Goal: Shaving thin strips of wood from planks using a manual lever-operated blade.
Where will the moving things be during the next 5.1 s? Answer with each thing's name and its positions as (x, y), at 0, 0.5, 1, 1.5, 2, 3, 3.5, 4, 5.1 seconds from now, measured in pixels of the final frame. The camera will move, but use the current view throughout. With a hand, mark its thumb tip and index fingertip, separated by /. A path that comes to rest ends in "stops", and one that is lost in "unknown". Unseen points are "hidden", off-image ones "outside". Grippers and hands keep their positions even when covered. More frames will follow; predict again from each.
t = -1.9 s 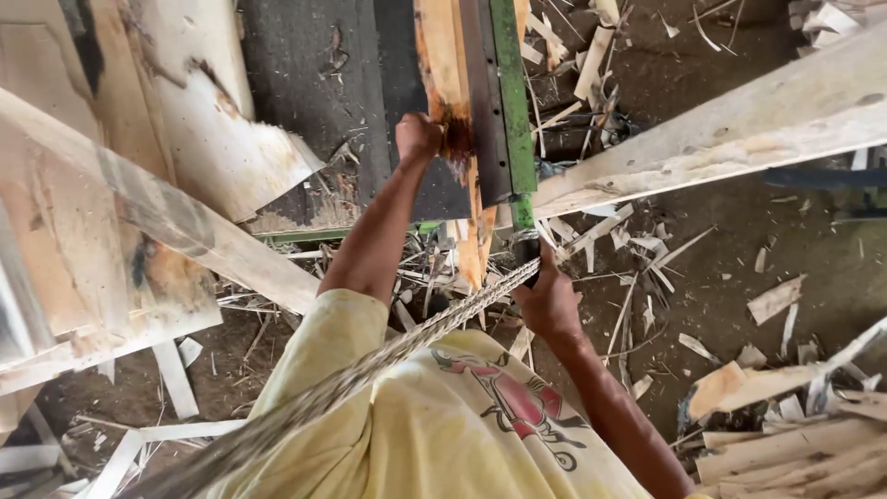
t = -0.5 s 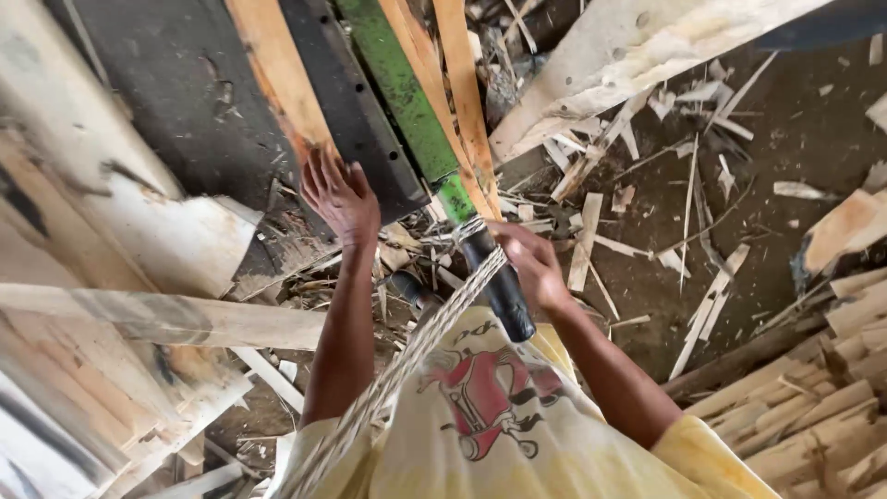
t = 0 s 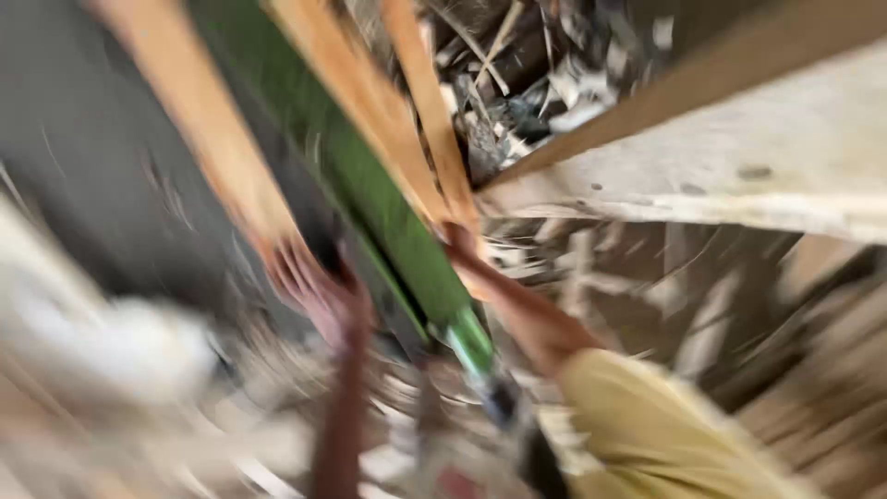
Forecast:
orange wood strip with reddish bark edge: (201, 118) (259, 95) (215, 77) (225, 79) (237, 84) (239, 75) (240, 74) (248, 77) outside
long pale wood strip with dark knot: (423, 90) (423, 90) (423, 90) (423, 90) (423, 90) (442, 83) (460, 91) (462, 75) (469, 177)
shorter pale pointed wood strip: (360, 97) (360, 97) (360, 97) (360, 97) (360, 97) (401, 42) (411, 29) (420, 39) (208, 72)
left hand: (350, 195)/(317, 175) (365, 193)/(320, 172) (345, 205)/(293, 179) (349, 202)/(293, 177) (353, 200)/(297, 174) (357, 196)/(302, 170) (359, 197)/(306, 172) (367, 205)/(315, 178) (271, 317)/(212, 295)
right hand: (456, 203)/(465, 188) (432, 199)/(439, 185) (449, 205)/(457, 194) (469, 211)/(477, 204) (453, 188)/(460, 184) (451, 182)/(455, 173) (492, 224)/(496, 208) (485, 222)/(478, 219) (442, 209)/(461, 189)

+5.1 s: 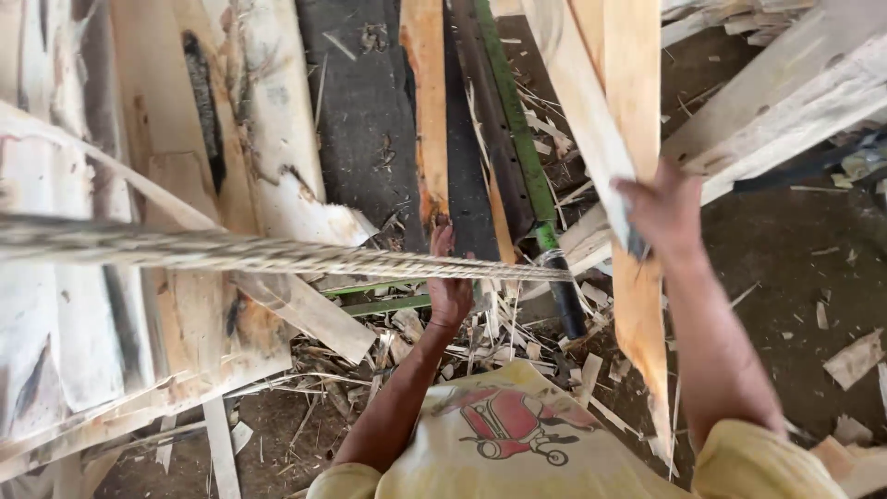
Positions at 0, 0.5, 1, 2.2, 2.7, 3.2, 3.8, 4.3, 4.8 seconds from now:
green lever blade with black handle: (516, 132) (516, 132) (516, 132) (516, 132) (516, 132) (516, 132) (552, 170) (529, 184) (528, 169)
orange wood strip with reddish bark edge: (427, 97) (391, 129) (391, 129) (444, 166) (472, 185) (409, 177) (332, 224) (331, 213) (323, 199)
long pale wood strip with dark knot: (635, 166) (364, 159) (378, 117) stops
shorter pale pointed wood strip: (579, 90) (257, 101) (399, 101) stops
left hand: (471, 253)/(450, 226) (333, 276)/(341, 263) (410, 263)/(401, 256) (418, 254)/(415, 249) (473, 200)/(472, 200) (422, 183)/(418, 184) (415, 208)/(406, 209) (420, 197)/(411, 199) (404, 163)/(406, 160)
right hand: (619, 179)/(628, 173) (332, 101)/(338, 73) (534, 156)/(508, 120) (458, 243)/(455, 246) (508, 358)/(508, 352) (562, 306)/(561, 297) (564, 290)/(568, 242) (542, 304)/(551, 276) (550, 305)/(555, 278)

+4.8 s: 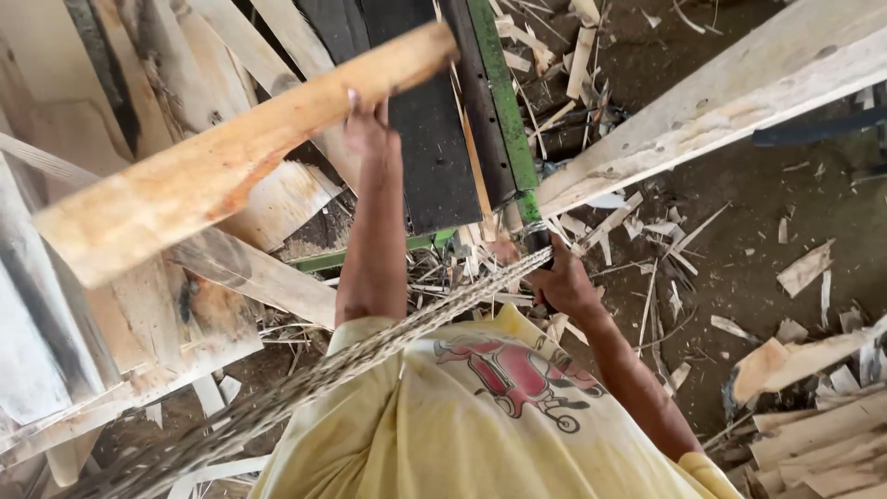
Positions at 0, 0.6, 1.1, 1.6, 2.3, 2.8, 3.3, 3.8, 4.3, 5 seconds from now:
green lever blade with black handle: (504, 111) (500, 122) (518, 124) (560, 120) (523, 136) (514, 137) (516, 137) (531, 127) (509, 133) (525, 107)
orange wood strip with reddish bark edge: (256, 141) (323, 149) (365, 169) (442, 116) (444, 111) (448, 116) (449, 120) (453, 114) (456, 114) (445, 96)
left hand: (350, 96)/(353, 89) (285, 253)/(254, 245) (340, 267)/(339, 261) (445, 196)/(420, 165) (446, 171)/(428, 137) (445, 167)/(431, 129) (444, 167)/(432, 129) (450, 165)/(434, 129) (443, 163)/(440, 125) (453, 174)/(434, 146)
right hand: (528, 271)/(534, 239) (537, 266)/(538, 242) (535, 267)/(539, 250) (546, 260)/(555, 229) (543, 268)/(558, 220) (536, 271)/(554, 222) (538, 268)/(555, 220) (549, 268)/(558, 217) (524, 271)/(540, 235) (537, 266)/(544, 231)

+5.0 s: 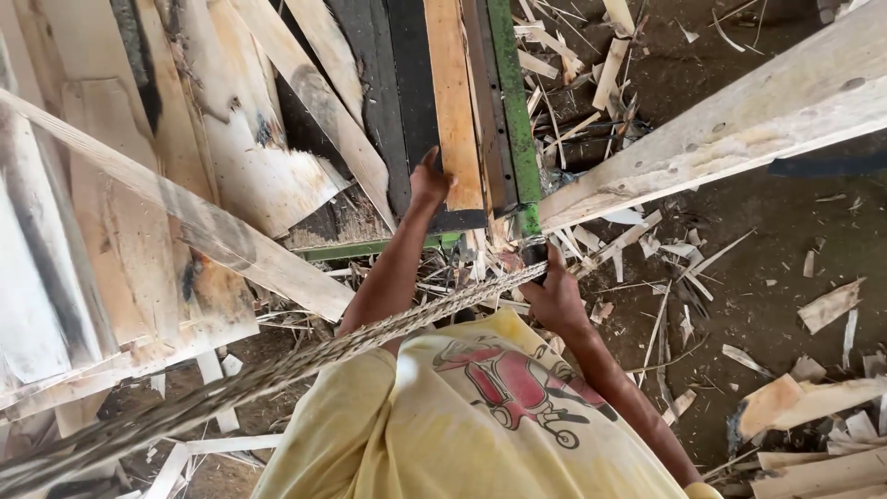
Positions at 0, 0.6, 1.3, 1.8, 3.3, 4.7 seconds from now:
green lever blade with black handle: (513, 118) (515, 121) (385, 80) stops
orange wood strip with reddish bark edge: (452, 100) (426, 117) (277, 253) (336, 106) (438, 172) (296, 182)
left hand: (452, 179)/(436, 149) (412, 197)/(404, 159) (143, 374)/(162, 329) (342, 236)/(338, 206) (442, 271)/(439, 257) (375, 293)/(362, 274)
right hand: (523, 280)/(534, 246) (529, 278)/(536, 243) (377, 166)/(396, 119) (391, 183)/(389, 188) (473, 238)/(472, 233) (386, 294)/(376, 287)

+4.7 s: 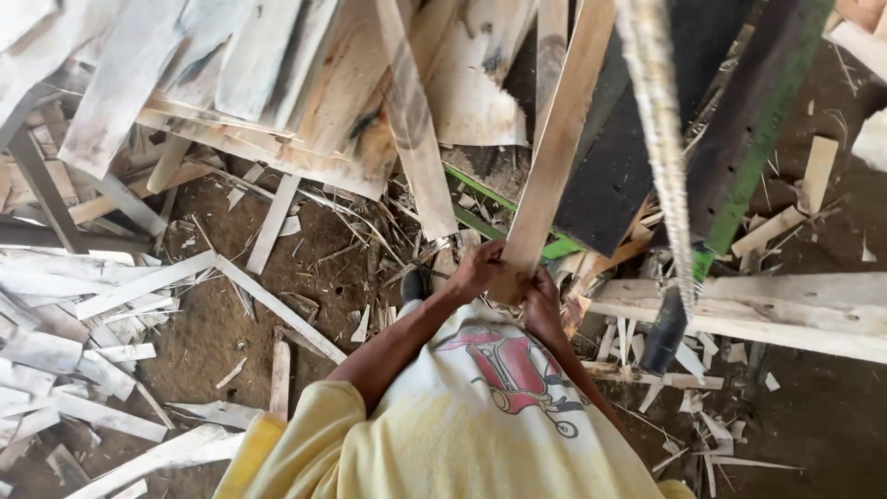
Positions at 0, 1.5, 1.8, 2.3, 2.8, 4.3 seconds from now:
green lever blade with black handle: (755, 146) (755, 146) (755, 146) (755, 146) (755, 146) (737, 180)
orange wood strip with reddish bark edge: (557, 146) outside stops
long pale wood strip with dark knot: (550, 62) (556, 41) (591, 55) (579, 45) (576, 15) (487, 70)
left hand: (503, 268)/(506, 246) (584, 105)/(553, 103) (570, 123)/(566, 117) (593, 83)/(590, 80) (619, 150)/(615, 151) (542, 103)/(538, 110)
right hand: (519, 276)/(515, 264) (553, 235)/(558, 234) (568, 282)/(576, 269) (612, 278)/(621, 268) (617, 314)/(622, 309) (630, 310)/(660, 283)

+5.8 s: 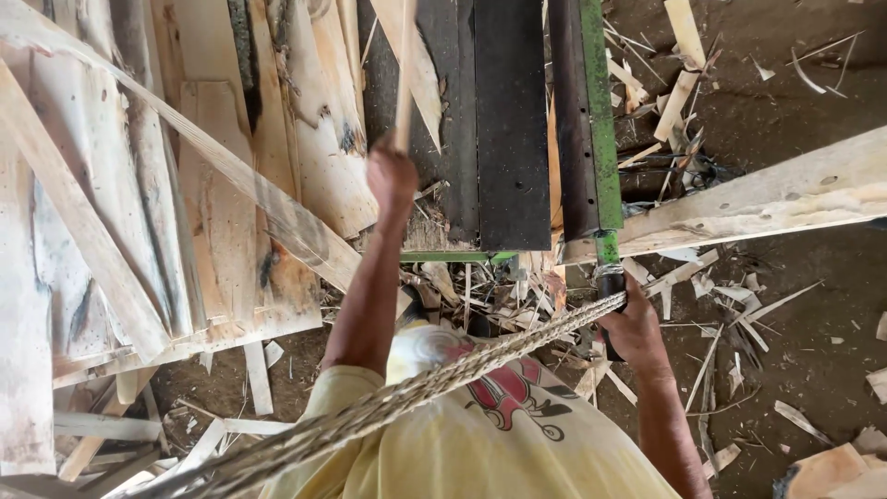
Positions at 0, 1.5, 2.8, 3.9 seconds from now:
green lever blade with black handle: (596, 139) (590, 163) (613, 121) (613, 121)
long pale wood strip with dark knot: (405, 83) (315, 150) (265, 170) outside
left hand: (388, 154)/(389, 131) (309, 150)/(302, 146) (299, 177)/(292, 172) (57, 294)/outside
right hand: (595, 304)/(602, 275) (577, 309)/(592, 286) (619, 299)/(602, 280) (184, 286)/(175, 242)

